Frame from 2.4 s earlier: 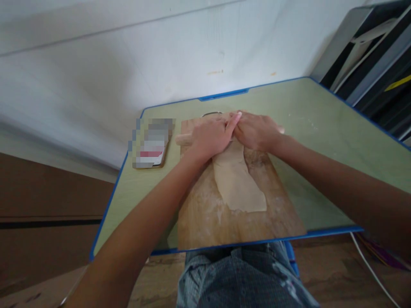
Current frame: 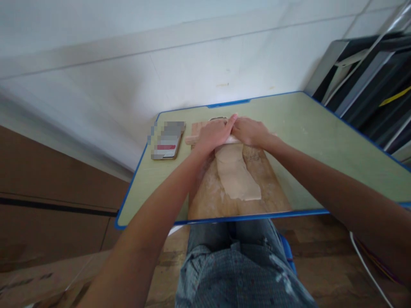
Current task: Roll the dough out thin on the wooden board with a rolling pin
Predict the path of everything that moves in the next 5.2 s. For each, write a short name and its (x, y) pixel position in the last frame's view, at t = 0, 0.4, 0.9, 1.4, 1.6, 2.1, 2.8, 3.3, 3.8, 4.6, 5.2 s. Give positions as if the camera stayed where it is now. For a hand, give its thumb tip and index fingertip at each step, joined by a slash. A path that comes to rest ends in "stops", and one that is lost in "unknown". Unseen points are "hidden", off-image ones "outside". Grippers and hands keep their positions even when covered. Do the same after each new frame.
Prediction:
wooden rolling pin: (231, 139) (227, 140) (229, 144) (229, 148) (230, 149) (231, 152) (231, 154) (230, 159) (229, 160) (228, 157) (228, 148)
sheet of dough: (235, 169) (234, 167) (235, 168) (236, 170) (236, 171) (236, 172) (237, 174) (237, 178) (237, 178) (236, 174) (234, 173)
left hand: (235, 119)/(229, 127) (202, 133)/(198, 144) (201, 150)/(195, 149) unknown
right hand: (229, 127)/(227, 129) (246, 136)/(250, 143) (258, 148)/(263, 149) (256, 148)/(266, 149) (258, 151)/(264, 149) (254, 147)/(269, 151) (251, 142)/(261, 158) (251, 145)/(260, 159) (251, 141)/(263, 161) (247, 141)/(252, 153) (244, 136)/(236, 136)

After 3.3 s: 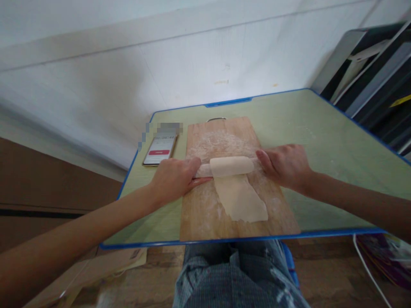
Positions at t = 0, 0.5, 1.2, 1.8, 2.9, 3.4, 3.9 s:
wooden rolling pin: (229, 167) (229, 169) (227, 165) (227, 154) (227, 159) (226, 151) (224, 143)
sheet of dough: (237, 189) (237, 191) (236, 187) (234, 182) (235, 185) (236, 182) (234, 171)
left hand: (211, 178)/(193, 171) (210, 179)/(193, 178) (213, 169)/(194, 177) (201, 143)/(193, 159) (197, 153)/(190, 167) unknown
right hand: (253, 152)/(263, 167) (254, 150)/(266, 170) (249, 148)/(254, 160) (246, 140)/(236, 139) (261, 144)/(244, 133) (251, 137)/(237, 125) (252, 131)/(244, 126)

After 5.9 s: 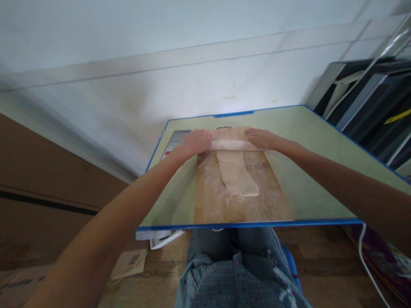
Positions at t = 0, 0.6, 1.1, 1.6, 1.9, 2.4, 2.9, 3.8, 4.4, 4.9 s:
left hand: (208, 136)/(205, 141) (215, 139)/(206, 150) (211, 137)/(207, 142) (213, 132)/(208, 138) (212, 133)/(207, 138) (214, 137)/(207, 146) (213, 133)/(208, 140) stops

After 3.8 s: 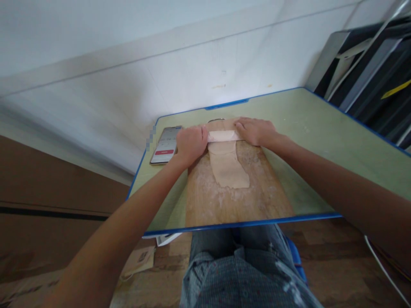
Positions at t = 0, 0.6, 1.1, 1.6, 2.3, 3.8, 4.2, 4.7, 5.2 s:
wooden rolling pin: (223, 136) (223, 136) (222, 135) (223, 136) (223, 138) (222, 138) (222, 121) (237, 118) (225, 162)
sheet of dough: (227, 162) (227, 162) (226, 162) (228, 162) (228, 163) (227, 163) (225, 148) (229, 150) (236, 195)
left hand: (204, 127)/(200, 136) (206, 127)/(198, 137) (204, 125)/(198, 136) (203, 126)/(199, 135) (204, 129)/(199, 138) (212, 140)/(203, 141) (207, 133)/(205, 119) (179, 157)/(181, 115) (210, 171)/(209, 161)
right hand: (237, 124)/(235, 127) (238, 124)/(237, 129) (236, 123)/(235, 128) (237, 124)/(236, 127) (239, 129)/(240, 136) (235, 139)/(236, 135) (239, 128)/(233, 115) (297, 143)/(258, 113) (243, 167)/(239, 160)

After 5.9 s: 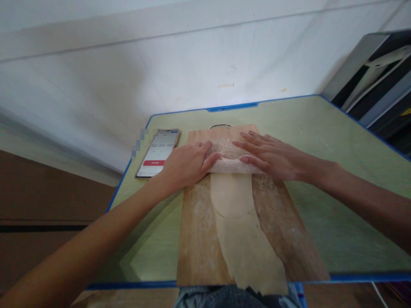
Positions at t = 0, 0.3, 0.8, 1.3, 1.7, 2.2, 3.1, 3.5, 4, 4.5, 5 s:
wooden rolling pin: (232, 167) (231, 159) (230, 170) (229, 148) (229, 141) (230, 137) (230, 134) (230, 133) (229, 135) (227, 134) (230, 151)
sheet of dough: (243, 228) (242, 225) (242, 224) (239, 211) (240, 204) (240, 202) (235, 193) (236, 198) (232, 192) (232, 193) (234, 198)
wooden cutting board: (237, 198) (237, 198) (239, 198) (234, 189) (232, 183) stops
left hand: (220, 153)/(210, 155) (217, 137)/(210, 144) (216, 167)/(208, 164) (216, 131)/(208, 134) (214, 126)/(211, 125) (212, 121)/(210, 123) (209, 115)/(208, 121) (208, 113)/(208, 117) (207, 118)/(207, 124) (207, 114)/(206, 122) (211, 135)/(206, 141)
right hand: (240, 161)/(232, 145) (240, 143)/(236, 143) (246, 173)/(242, 156) (239, 135)/(235, 130) (233, 128)/(230, 125) unknown

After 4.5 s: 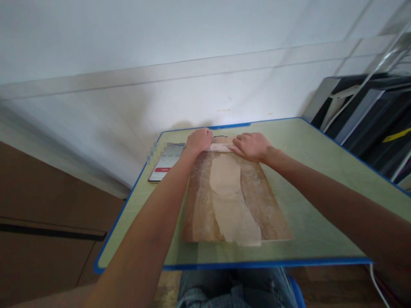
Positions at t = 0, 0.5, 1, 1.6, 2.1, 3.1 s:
wooden rolling pin: (225, 148) (227, 160) (227, 161) (227, 152) (227, 150) (228, 148)
sheet of dough: (231, 199) (231, 201) (232, 203) (233, 207) stops
left hand: (209, 132)/(208, 138) (212, 148)/(208, 153) (217, 144)/(211, 149) (212, 132)/(209, 139) (210, 133)/(208, 136) (210, 134)/(209, 136)
right hand: (229, 148)/(235, 146) (238, 164)/(246, 155) (234, 155)/(237, 151) (236, 141)/(233, 141) (234, 132)/(240, 137) (236, 126)/(242, 131)

